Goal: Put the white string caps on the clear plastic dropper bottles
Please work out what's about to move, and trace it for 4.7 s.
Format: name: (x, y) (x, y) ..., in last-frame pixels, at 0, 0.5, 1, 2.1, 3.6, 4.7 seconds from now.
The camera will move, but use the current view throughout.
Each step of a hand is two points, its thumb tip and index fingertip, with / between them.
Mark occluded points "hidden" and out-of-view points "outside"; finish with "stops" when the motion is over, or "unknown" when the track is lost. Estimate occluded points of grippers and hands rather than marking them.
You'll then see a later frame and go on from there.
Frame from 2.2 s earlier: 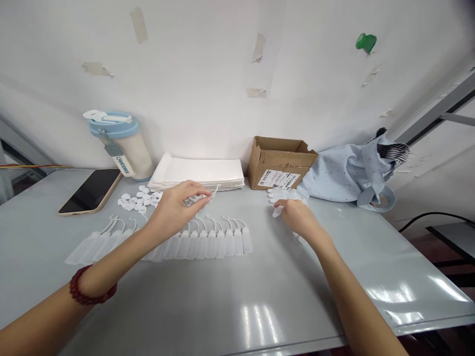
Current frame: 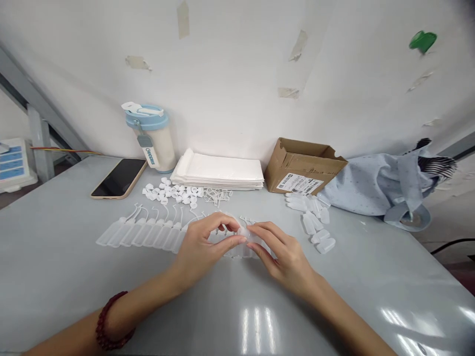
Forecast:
clear plastic dropper bottle: (250, 236) (254, 235) (248, 241) (256, 240) (278, 243) (272, 245)
white string cap: (240, 230) (242, 228) (242, 230) (256, 222) (277, 231) hidden
left hand: (243, 236)/(239, 232) (241, 232)/(244, 234) (243, 236)/(247, 237) (255, 250)/(257, 229) (279, 253)/(277, 234) (275, 255)/(268, 236)
right hand: (255, 243)/(244, 230) (254, 242)/(246, 229) (252, 248)/(244, 227) (252, 240)/(259, 226) (279, 239)/(282, 243) (282, 239)/(276, 245)

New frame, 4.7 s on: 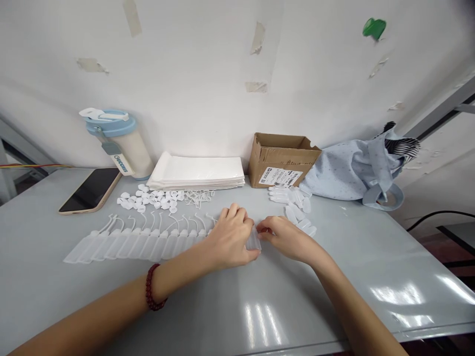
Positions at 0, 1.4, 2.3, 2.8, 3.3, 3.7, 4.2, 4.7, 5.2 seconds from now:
right hand: (263, 234)/(259, 240) (265, 234)/(259, 242) (266, 233)/(258, 239) (267, 233)/(257, 238) (265, 234)/(257, 240) (265, 233)/(259, 242) (265, 233)/(259, 241) (265, 232)/(260, 239) (258, 234)/(257, 224)

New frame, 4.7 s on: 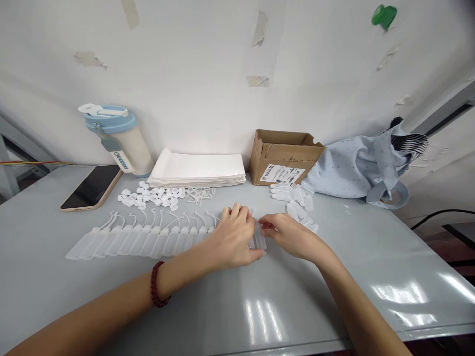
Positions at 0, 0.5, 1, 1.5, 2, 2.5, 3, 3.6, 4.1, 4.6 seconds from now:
clear plastic dropper bottle: (260, 238) (263, 239) (265, 236) (263, 237) (258, 235) (260, 235) (255, 236) (252, 237) (253, 237) (248, 240)
left hand: (265, 253)/(252, 230) (266, 249)/(253, 226) (240, 265)/(236, 232) (223, 279)/(223, 251) (222, 274)/(222, 251) (220, 270)/(219, 251) (219, 268)/(217, 251) (220, 268)/(216, 250) (219, 268)/(217, 249) (196, 224)/(197, 220)
right hand: (266, 230)/(261, 237) (259, 232)/(258, 222) (267, 263)/(260, 224) (268, 255)/(262, 228) (263, 249)/(260, 227) (266, 253)/(259, 225) (261, 250)/(255, 224) (256, 253)/(253, 226) (257, 255)/(253, 225) (280, 215)/(280, 205)

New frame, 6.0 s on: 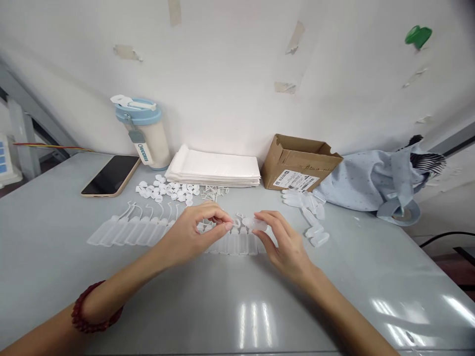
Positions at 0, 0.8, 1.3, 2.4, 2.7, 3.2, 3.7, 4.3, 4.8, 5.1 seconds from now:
clear plastic dropper bottle: (257, 223) (245, 236) (248, 235) (248, 242) (248, 242) (249, 241) (253, 240) (284, 238) (281, 239) (279, 238)
white string cap: (233, 222) (234, 233) (248, 222) (248, 226) (247, 226) (249, 224) (253, 224) (279, 226) (277, 226) (275, 226)
left hand: (231, 223)/(232, 230) (233, 232)/(236, 239) (241, 242)/(247, 224) (247, 253)/(251, 224) (246, 250)/(250, 226) (247, 250)/(253, 225) (252, 251)/(256, 227) (284, 246)/(281, 230) (284, 250)/(277, 232) (282, 248)/(275, 231)
right hand: (261, 229)/(253, 215) (256, 242)/(239, 227) (250, 241)/(249, 225) (248, 243)/(251, 231) (247, 244)/(251, 232) (249, 240)/(253, 233) (250, 243)/(256, 234) (287, 227)/(293, 244) (288, 230)/(280, 230) (291, 230)/(279, 231)

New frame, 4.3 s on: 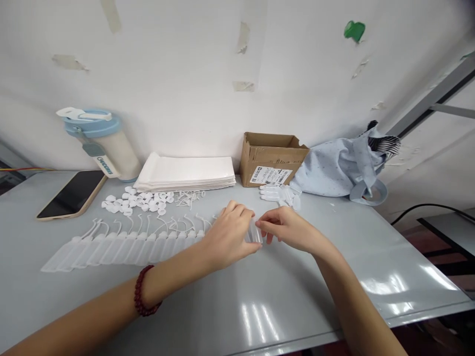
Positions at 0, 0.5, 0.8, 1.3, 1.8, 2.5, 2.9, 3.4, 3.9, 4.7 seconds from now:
left hand: (257, 242)/(254, 227) (260, 246)/(252, 229) (258, 244)/(251, 228) (258, 247)/(249, 227) (257, 249)/(248, 229) (257, 251)/(248, 226) (230, 231)/(219, 208) (210, 218)/(197, 201) (208, 217)/(196, 202) (202, 212)/(190, 197)
right hand: (258, 223)/(264, 239) (263, 225)/(256, 227) (266, 225)/(255, 227) (266, 227)/(254, 229) (266, 226)/(257, 230) (267, 221)/(262, 223) (262, 224)/(260, 227) (261, 259)/(249, 224) (256, 251)/(247, 226) (255, 256)/(246, 225)

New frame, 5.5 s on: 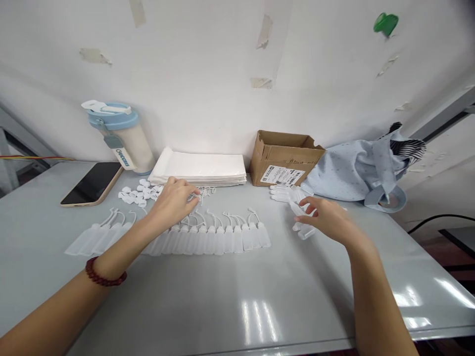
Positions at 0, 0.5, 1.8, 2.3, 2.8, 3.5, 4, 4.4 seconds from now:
clear plastic dropper bottle: (301, 226) (300, 225) (277, 207) (249, 199) (219, 180) (228, 181) (223, 208) (231, 219)
white string cap: hidden (198, 195) (191, 186) (200, 188) (193, 187) (191, 186) (210, 205) (219, 214)
left hand: (199, 197)/(198, 196) (196, 198)/(198, 202) (194, 186)/(193, 185) (201, 189)/(201, 189) (195, 187)/(196, 189) (191, 188)/(191, 191) (209, 207)/(215, 208) (216, 219)/(222, 217)
right hand: (297, 216)/(299, 209) (300, 230)/(293, 220) (273, 209)/(268, 204) (243, 203)/(239, 196) (214, 183)/(210, 185) (221, 189)/(221, 184) (226, 214)/(217, 203) (228, 223)/(219, 208)

